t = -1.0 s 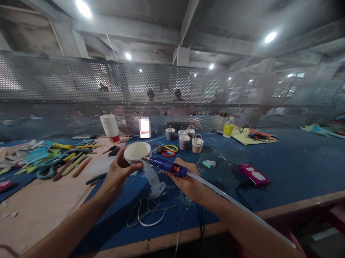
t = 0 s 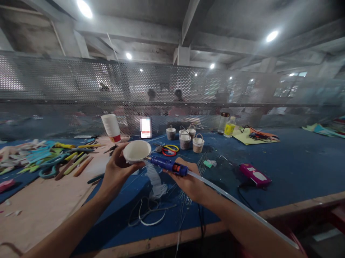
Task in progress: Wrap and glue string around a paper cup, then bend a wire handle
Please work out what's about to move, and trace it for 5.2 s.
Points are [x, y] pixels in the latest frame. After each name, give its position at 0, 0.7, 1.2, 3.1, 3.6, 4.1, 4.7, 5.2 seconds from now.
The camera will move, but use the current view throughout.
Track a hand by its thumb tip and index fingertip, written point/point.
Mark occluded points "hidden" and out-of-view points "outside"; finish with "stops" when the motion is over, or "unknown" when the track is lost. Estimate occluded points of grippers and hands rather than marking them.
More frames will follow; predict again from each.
small wrapped paper cup: [137, 153] [136, 154] [136, 154] hidden [141, 157] [146, 161] [153, 160] [155, 160]
blue hot glue gun: [169, 166] [171, 164] [172, 163] [172, 163] [172, 163] [182, 149] [180, 150] [179, 151]
translucent white ribbon strip: [156, 183] [157, 183] [156, 181] hidden [155, 178] [157, 182] [163, 185] [165, 184]

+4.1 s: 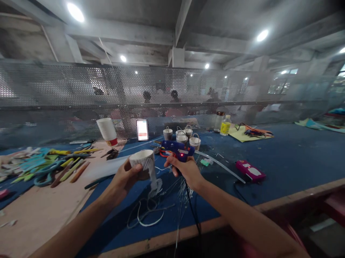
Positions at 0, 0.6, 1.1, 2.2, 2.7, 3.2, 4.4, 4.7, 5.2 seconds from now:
small wrapped paper cup: [143, 163] [150, 161] [151, 161] [149, 165] [149, 165] [150, 165] [154, 170] stops
blue hot glue gun: [177, 150] [175, 150] [175, 152] [180, 147] [179, 148] [179, 148] [173, 154] [171, 154] [175, 151]
translucent white ribbon strip: [155, 183] [160, 185] [162, 185] [171, 179] [168, 180] [168, 180] [169, 186] stops
left hand: [143, 165]/[144, 155] [153, 164]/[149, 151] [155, 164]/[151, 152] [149, 162]/[152, 155] [149, 161]/[154, 156] [149, 162]/[154, 158] [156, 165]/[162, 162] [157, 164]/[160, 161] [155, 167]/[161, 162]
right hand: [168, 156]/[169, 159] [161, 161]/[168, 164] [161, 161]/[168, 161] [170, 155]/[172, 154] [169, 156]/[169, 157] [168, 157]/[171, 159] [163, 162]/[166, 163] [162, 163]/[166, 165] [165, 161]/[168, 163]

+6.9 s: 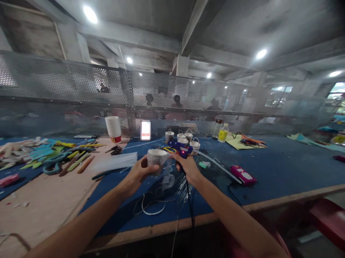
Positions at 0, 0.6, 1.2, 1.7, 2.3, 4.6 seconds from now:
small wrapped paper cup: [157, 160] [154, 159] [153, 159] [147, 158] [134, 155] [130, 157]
blue hot glue gun: [181, 148] [188, 144] [185, 149] [182, 159] [183, 162] [182, 175]
red and yellow scissors: [168, 150] [168, 150] [168, 150] [168, 150] [168, 150] [167, 140]
translucent white ribbon strip: [168, 178] [167, 172] [165, 171] [160, 168] [150, 166] [144, 166]
left hand: [159, 165]/[161, 156] [155, 163]/[158, 154] [152, 160]/[155, 157] [146, 157]/[149, 155] [136, 153]/[138, 149] [132, 158]/[135, 152]
right hand: [172, 154]/[173, 157] [181, 148]/[181, 153] [181, 151]/[178, 159] [178, 158]/[180, 171] [180, 163]/[188, 175] [161, 136]/[163, 140]

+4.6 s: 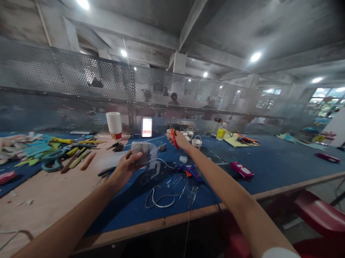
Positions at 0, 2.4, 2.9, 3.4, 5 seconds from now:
small wrapped paper cup: [140, 153] [131, 150] [133, 153] [135, 154] [90, 143]
red and yellow scissors: [174, 137] [144, 187] [144, 180] [144, 177] [150, 166]
translucent white ribbon strip: [154, 162] [157, 164] [158, 161] [158, 158] [151, 179]
left hand: [143, 153]/[144, 148] [138, 154]/[131, 145] [133, 152]/[131, 148] [137, 155]/[130, 148] [92, 144]/[84, 142]
right hand: [168, 133]/[169, 137] [135, 186]/[143, 185] [138, 180]/[148, 174] [147, 183]/[150, 173] [149, 173]/[155, 170]

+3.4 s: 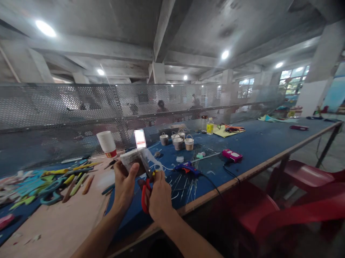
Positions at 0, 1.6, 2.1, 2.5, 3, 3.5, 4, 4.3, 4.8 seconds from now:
small wrapped paper cup: [134, 163] [93, 161] [82, 170] [97, 170] [142, 153] [158, 152] [159, 154] stops
red and yellow scissors: [147, 183] [150, 172] [134, 182] [119, 190] [98, 202] stops
translucent white ribbon strip: [156, 163] [155, 184] stops
left hand: [136, 163]/[128, 159] [94, 161]/[87, 161] [83, 173]/[79, 170] [91, 169]/[97, 165] [140, 154]/[142, 146] [158, 153]/[157, 145] [160, 156]/[157, 150] [161, 157]/[158, 151] [164, 159]/[159, 151]
right hand: [150, 186]/[151, 177] [150, 177]/[155, 173] unknown

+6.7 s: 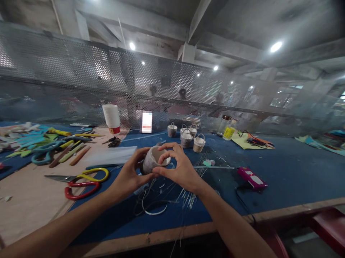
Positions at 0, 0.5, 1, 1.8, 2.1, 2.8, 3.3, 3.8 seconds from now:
right hand: [153, 171]/[160, 165] [153, 172]/[161, 166] [158, 164]/[161, 159] [160, 162]/[162, 158] [160, 165]/[163, 162] [165, 160]/[162, 153] [164, 160]/[161, 161] [173, 154]/[162, 155]

